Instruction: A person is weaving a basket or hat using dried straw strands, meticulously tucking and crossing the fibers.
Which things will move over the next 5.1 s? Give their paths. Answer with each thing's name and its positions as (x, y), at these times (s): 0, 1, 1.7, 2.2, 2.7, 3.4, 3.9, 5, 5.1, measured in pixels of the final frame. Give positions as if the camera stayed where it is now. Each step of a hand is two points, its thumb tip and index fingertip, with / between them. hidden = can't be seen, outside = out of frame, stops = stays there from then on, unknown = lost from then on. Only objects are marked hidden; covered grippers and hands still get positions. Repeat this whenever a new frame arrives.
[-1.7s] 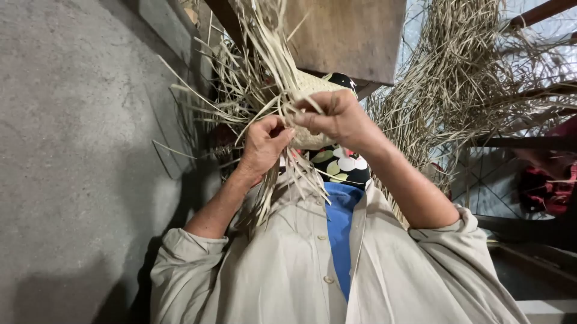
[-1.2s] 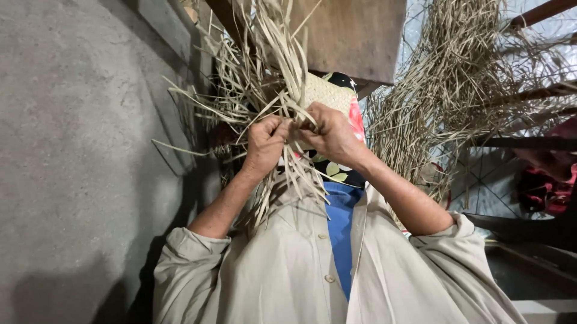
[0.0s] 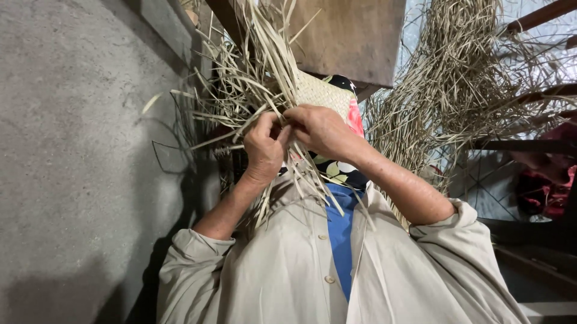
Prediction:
partly woven straw basket with loose strands: (310, 97) (313, 104) (312, 91) (310, 91) (311, 96) (313, 106) (309, 94) (314, 108) (315, 108)
left hand: (295, 127)/(285, 122) (289, 120)/(286, 134) (290, 141)/(294, 137) (291, 128)/(292, 120) (283, 128)/(291, 132) (295, 136)/(295, 131) (292, 138)/(290, 136) (298, 137)/(297, 138) (297, 137)/(294, 140)
right hand: (294, 131)/(285, 124) (297, 141)/(301, 150) (278, 127)/(278, 122) (283, 129)/(272, 122) (286, 135)/(283, 136) (300, 149)/(300, 147) (302, 126)/(288, 117) (303, 150)/(306, 149) (304, 152)/(302, 152)

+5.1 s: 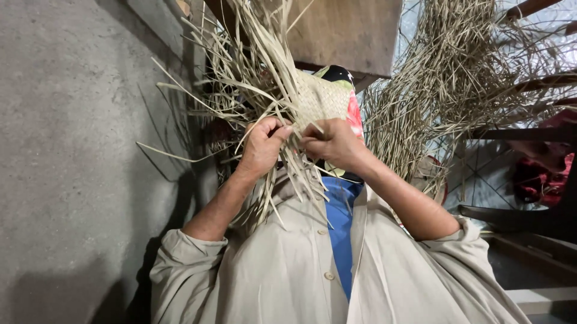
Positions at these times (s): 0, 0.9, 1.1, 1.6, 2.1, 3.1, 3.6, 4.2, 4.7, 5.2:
partly woven straw basket with loose strands: (312, 101) (301, 85) (300, 82) (311, 96) (312, 93) (307, 84) (308, 92) (310, 100) (311, 92) (309, 87)
left hand: (294, 131)/(291, 134) (285, 124)/(284, 133) (290, 130)/(283, 139) (292, 127)/(294, 131) (296, 129)/(289, 134) (297, 122)/(287, 127) (290, 125)/(284, 133) (290, 131)/(276, 139) (292, 137)/(291, 136) (284, 134)/(285, 131)
right hand: (301, 147)/(299, 146) (288, 122)/(293, 122) (290, 112)/(294, 116) (321, 161)/(318, 174) (302, 132)/(297, 123) (299, 124)/(287, 123) (302, 164)/(291, 150) (292, 142)/(294, 148) (281, 131)/(278, 120) (280, 119)/(279, 119)

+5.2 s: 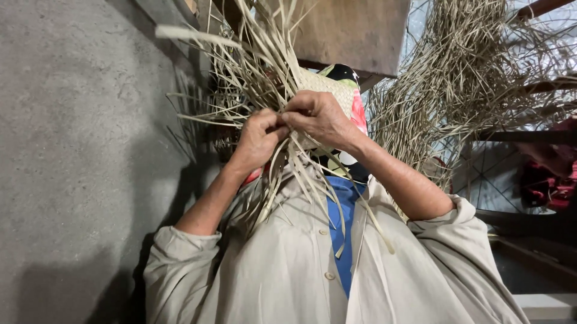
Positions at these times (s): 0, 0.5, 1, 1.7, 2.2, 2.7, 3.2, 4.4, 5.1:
partly woven straw basket with loose strands: (313, 86) (314, 92) (319, 102) (314, 88) (318, 100) (318, 104) (311, 92) (318, 103) (315, 99)
left hand: (287, 132)/(288, 129) (288, 131)/(294, 133) (298, 134)/(298, 131) (297, 133)/(295, 137) (296, 128)/(289, 138) (301, 130)/(293, 136) (300, 137)/(294, 137) (300, 127)/(293, 137) (300, 136)/(291, 133)
right hand: (283, 118)/(282, 118) (284, 139)/(284, 138) (302, 153)/(301, 152) (292, 131)/(289, 116) (317, 135)/(309, 130) (310, 148)/(308, 151) (297, 137)/(290, 126) (447, 143)/(351, 170) (299, 141)/(292, 126)

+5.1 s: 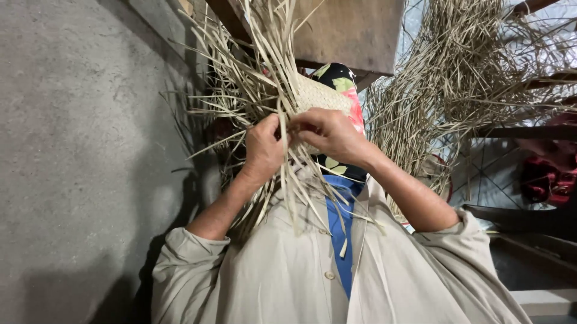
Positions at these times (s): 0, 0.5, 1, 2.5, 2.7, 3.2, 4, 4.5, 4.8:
partly woven straw basket with loose strands: (311, 97) (307, 91) (308, 99) (307, 86) (310, 88) (311, 102) (304, 88) (312, 100) (312, 101)
left hand: (296, 135)/(288, 132) (285, 128)/(282, 128) (285, 124)/(277, 137) (288, 136)/(289, 140) (289, 133)/(292, 132) (290, 131)/(293, 135) (292, 132)/(288, 131) (289, 125)/(289, 133) (295, 130)/(290, 136)
right hand: (296, 140)/(289, 125) (288, 132)/(293, 135) (304, 146)/(306, 149) (278, 117)/(278, 116) (282, 124)/(282, 127) (296, 146)/(299, 148) (290, 130)/(285, 116) (294, 146)/(294, 140) (311, 138)/(307, 138)

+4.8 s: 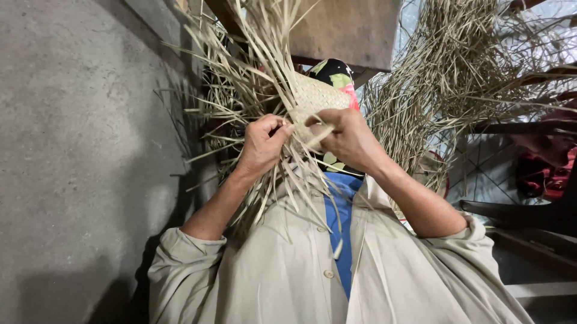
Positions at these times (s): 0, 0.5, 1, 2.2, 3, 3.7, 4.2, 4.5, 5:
left hand: (293, 127)/(288, 133) (293, 127)/(291, 130) (295, 131)/(290, 136) (300, 124)/(288, 137) (294, 129)/(286, 133) (299, 133)/(288, 118) (297, 132)/(287, 133) (293, 133)/(284, 123) (288, 120)/(282, 129)
right hand: (309, 135)/(305, 134) (307, 137)/(301, 135) (300, 123)/(297, 118) (307, 145)/(304, 144) (304, 134)/(299, 119) (305, 131)/(301, 119) (302, 132)/(297, 121) (294, 131)/(291, 127) (287, 149)/(287, 151)

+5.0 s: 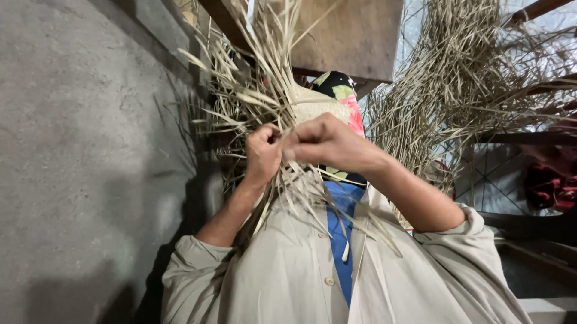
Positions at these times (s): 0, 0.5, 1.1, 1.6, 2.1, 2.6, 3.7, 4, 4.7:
partly woven straw basket with loose strands: (310, 104) (312, 110) (310, 104) (308, 100) (312, 107) (314, 113) (315, 114) (317, 116) (306, 107)
left hand: (289, 131)/(283, 139) (294, 135)/(282, 147) (292, 148)/(294, 145) (287, 146)/(289, 142) (294, 143)/(295, 144) (296, 141)/(296, 139) (298, 141)/(292, 150) (297, 143)/(293, 150) (298, 144)/(285, 155)
right hand: (286, 160)/(285, 161) (300, 152)/(302, 160) (284, 142)/(278, 131) (289, 130)/(283, 129) (287, 155)/(286, 152) (301, 160)/(300, 158) (310, 155)/(316, 157) (306, 161)/(308, 161) (302, 138)/(299, 135)

